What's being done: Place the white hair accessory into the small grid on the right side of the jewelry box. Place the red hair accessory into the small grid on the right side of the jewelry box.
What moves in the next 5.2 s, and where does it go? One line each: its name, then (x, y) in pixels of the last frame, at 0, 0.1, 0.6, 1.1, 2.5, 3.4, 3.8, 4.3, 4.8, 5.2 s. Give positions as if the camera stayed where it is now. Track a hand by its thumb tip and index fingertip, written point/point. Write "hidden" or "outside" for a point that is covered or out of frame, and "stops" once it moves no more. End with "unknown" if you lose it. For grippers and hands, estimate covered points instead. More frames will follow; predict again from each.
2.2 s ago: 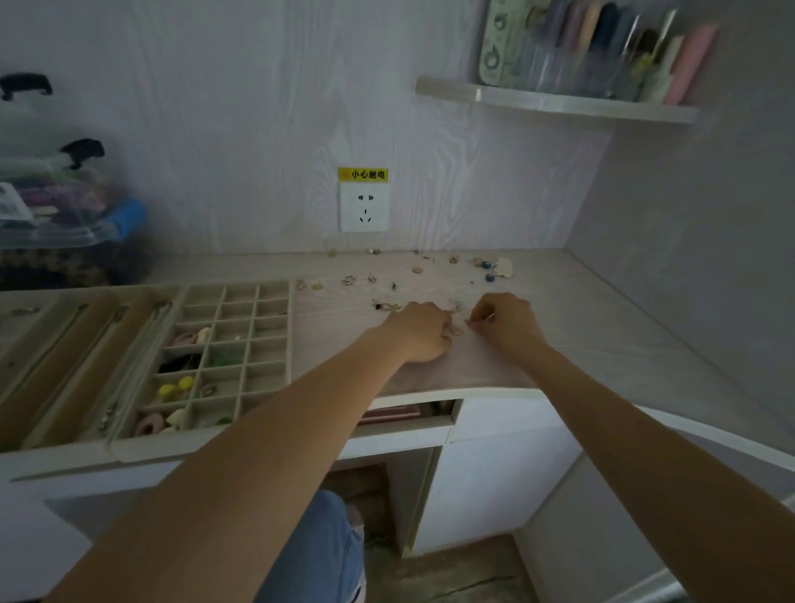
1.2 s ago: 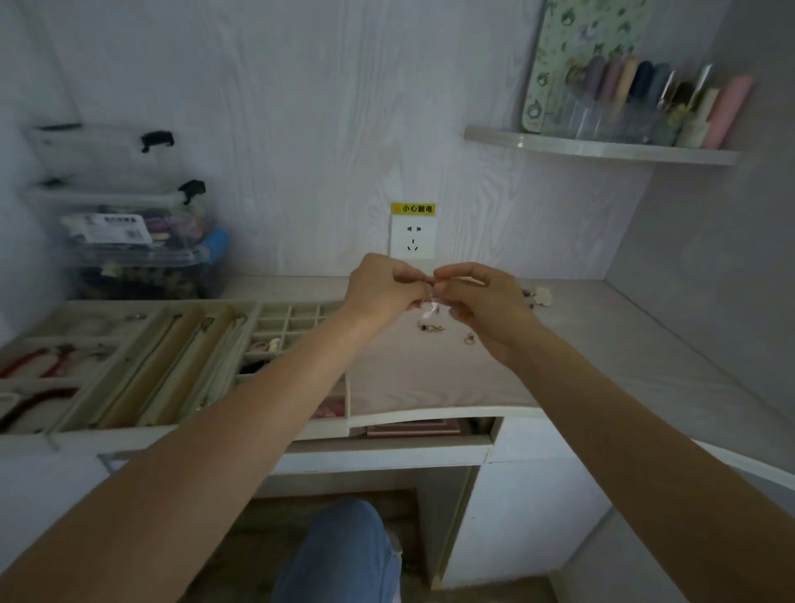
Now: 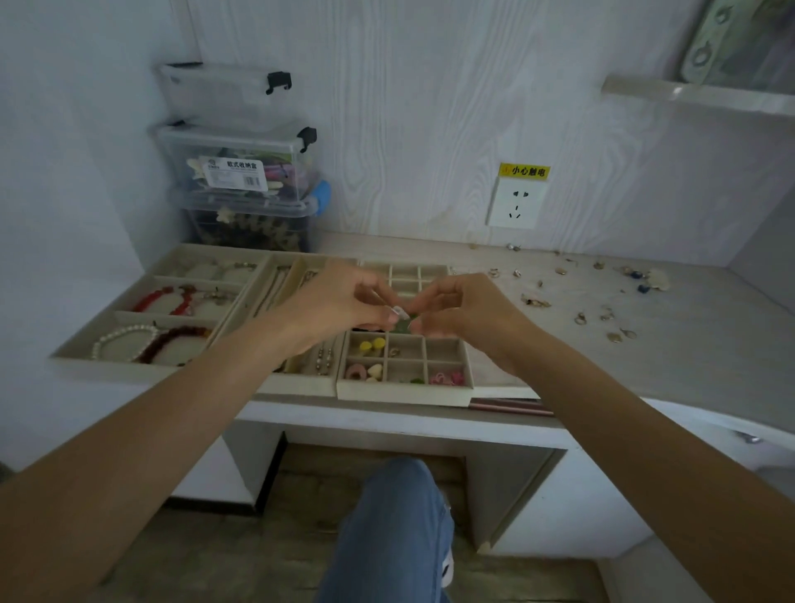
translucent white hair accessory: (400, 313) (399, 330) (405, 365) (401, 371) stops
left hand: (401, 323)/(405, 311) (406, 335)/(409, 324) (406, 365)/(405, 355) (387, 352)/(410, 359) (377, 356)/(406, 357) (385, 358)/(415, 353) (534, 278)/(546, 275) (653, 301)/(645, 272) (649, 284)/(640, 281) (652, 265)/(643, 260)
right hand: (412, 330)/(408, 314) (416, 344)/(413, 330) (415, 371)/(405, 361) (422, 368)/(409, 364) (419, 355)/(419, 359) (433, 334)/(434, 344) (565, 293)/(563, 273) (663, 294)/(667, 272) (650, 283)/(649, 281) (653, 274)/(657, 285)

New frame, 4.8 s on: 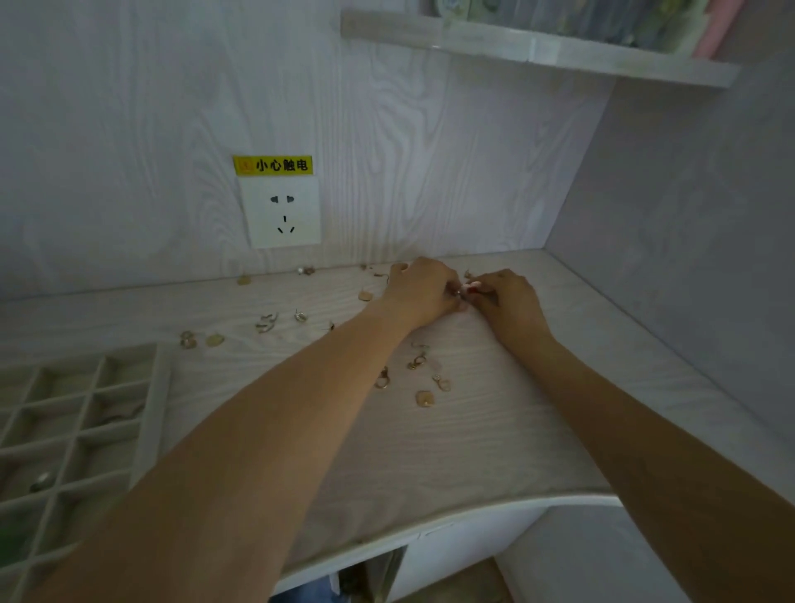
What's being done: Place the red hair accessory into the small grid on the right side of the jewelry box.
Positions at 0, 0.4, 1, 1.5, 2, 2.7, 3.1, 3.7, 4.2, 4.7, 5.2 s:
red-centered flower hair accessory: (472, 287) (471, 279) (291, 415) outside outside (78, 574) (74, 577) (103, 560) (103, 565) (100, 567) (88, 583)
blue bead earring: (451, 279) (452, 271) hidden hidden outside outside outside hidden hidden hidden hidden
blue bead earring: (461, 299) (460, 295) (281, 347) hidden hidden hidden hidden hidden hidden hidden hidden
left hand: (467, 295)/(459, 290) (463, 276)/(454, 268) (190, 308)/(228, 319) outside outside outside/(54, 585) (46, 564)/(58, 550) (65, 559)/(76, 543) (48, 593)/(60, 566) outside/(72, 536) outside/(70, 549)
right hand: (469, 292)/(470, 286) (466, 285)/(473, 298) (274, 371)/(241, 336) outside outside (82, 512)/(95, 519) (68, 526)/(95, 520) (108, 503)/(118, 502) (100, 511)/(116, 514) (98, 520)/(109, 527) (102, 557)/(100, 538)

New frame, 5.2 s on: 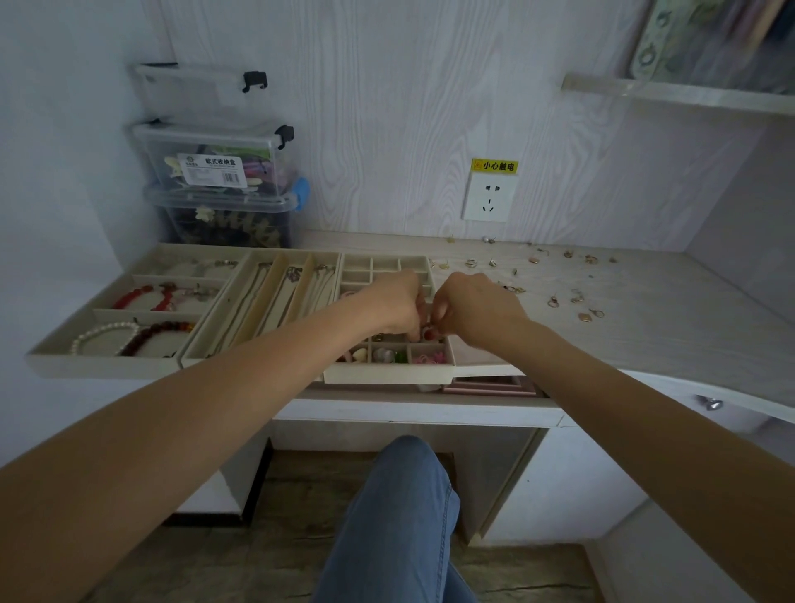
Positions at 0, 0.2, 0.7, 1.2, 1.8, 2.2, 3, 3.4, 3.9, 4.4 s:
blue bead earring: hidden hidden hidden hidden hidden hidden hidden (446, 300) (425, 310) (419, 323)
left hand: (418, 338)/(421, 321) (417, 340)/(423, 320) (418, 337)/(423, 315) (416, 331)/(413, 317) (417, 332)/(413, 317) (417, 333)/(409, 300) (419, 331)/(422, 311) (444, 296)/(445, 280) (423, 306)/(421, 296) (416, 315)/(416, 306)
right hand: (437, 325)/(432, 321) (437, 321)/(433, 314) (438, 336)/(432, 318) (441, 329)/(443, 314) (438, 314)/(436, 321) (430, 332)/(431, 326) (456, 300)/(440, 312) (437, 291)/(421, 294) (430, 316)/(430, 313) (432, 324)/(425, 323)

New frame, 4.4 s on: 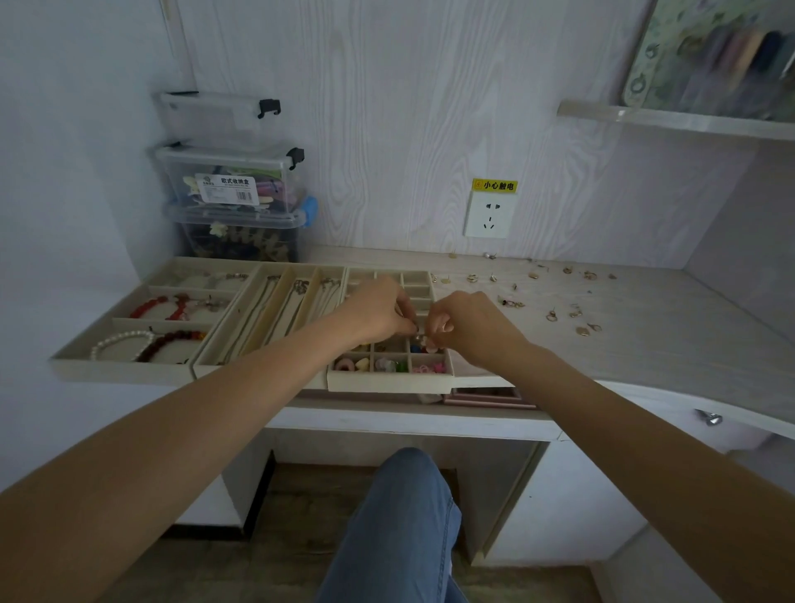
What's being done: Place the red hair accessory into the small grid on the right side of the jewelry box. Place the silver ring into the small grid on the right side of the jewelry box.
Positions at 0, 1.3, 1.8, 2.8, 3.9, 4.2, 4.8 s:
left hand: (417, 327)/(417, 318) (414, 313)/(413, 324) (422, 332)/(423, 329) (424, 331)/(425, 329) (469, 288)/(470, 292) (546, 255)/(548, 257) (583, 267)/(585, 274)
right hand: (432, 335)/(426, 335) (433, 331)/(427, 329) (422, 340)/(433, 331) (428, 334)/(434, 325) (492, 303)/(487, 299) (592, 287)/(601, 269) (596, 273)/(592, 272)

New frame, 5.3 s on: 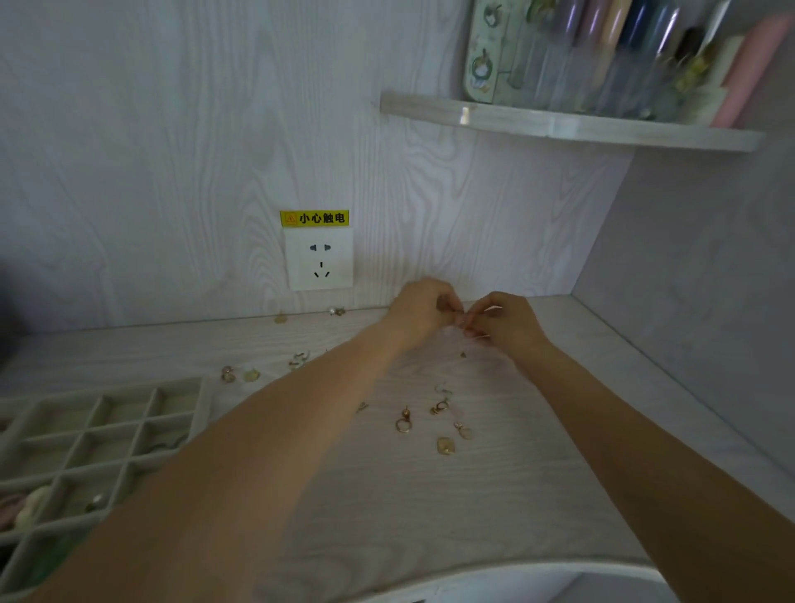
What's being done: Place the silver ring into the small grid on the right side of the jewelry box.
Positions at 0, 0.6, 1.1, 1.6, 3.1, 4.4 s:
small silver ring: (461, 318) (412, 324) (212, 385) (99, 403) hidden hidden
left hand: (462, 319)/(461, 313) (418, 317)/(403, 313) (224, 399)/(196, 396) (98, 445)/(85, 444) (129, 396)/(160, 385) (127, 403)/(163, 399)
right hand: (460, 321)/(470, 318) (418, 313)/(407, 317) (233, 350)/(220, 354) (146, 374)/(127, 379) (192, 404)/(203, 398) (160, 424)/(168, 415)

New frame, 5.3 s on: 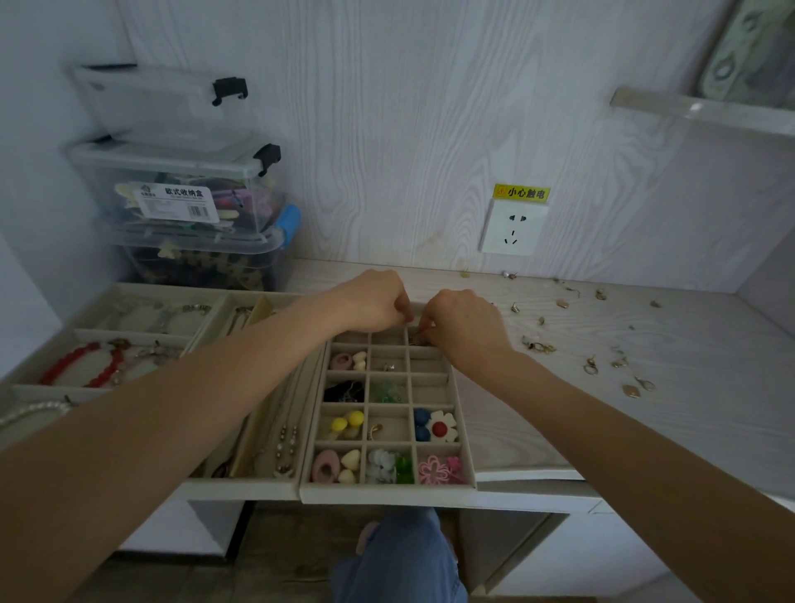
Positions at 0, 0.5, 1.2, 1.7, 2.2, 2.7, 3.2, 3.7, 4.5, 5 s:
small silver ring: hidden hidden hidden hidden hidden hidden hidden (411, 286) (368, 283) (353, 304)
left hand: (411, 312)/(416, 313) (409, 312)/(416, 315) (412, 311)/(411, 320) (406, 313)/(415, 313) (408, 313)/(415, 314) (407, 312)/(399, 328) (405, 310)/(415, 313) (426, 292)/(411, 285) (360, 285)/(347, 289) (346, 290)/(346, 288)
right hand: (422, 324)/(425, 319) (418, 330)/(421, 325) (425, 326)/(425, 322) (415, 336)/(426, 328) (419, 331)/(434, 328) (418, 322)/(419, 322) (425, 298)/(420, 311) (414, 294)/(403, 287) (379, 272)/(385, 274) (364, 298)/(363, 297)

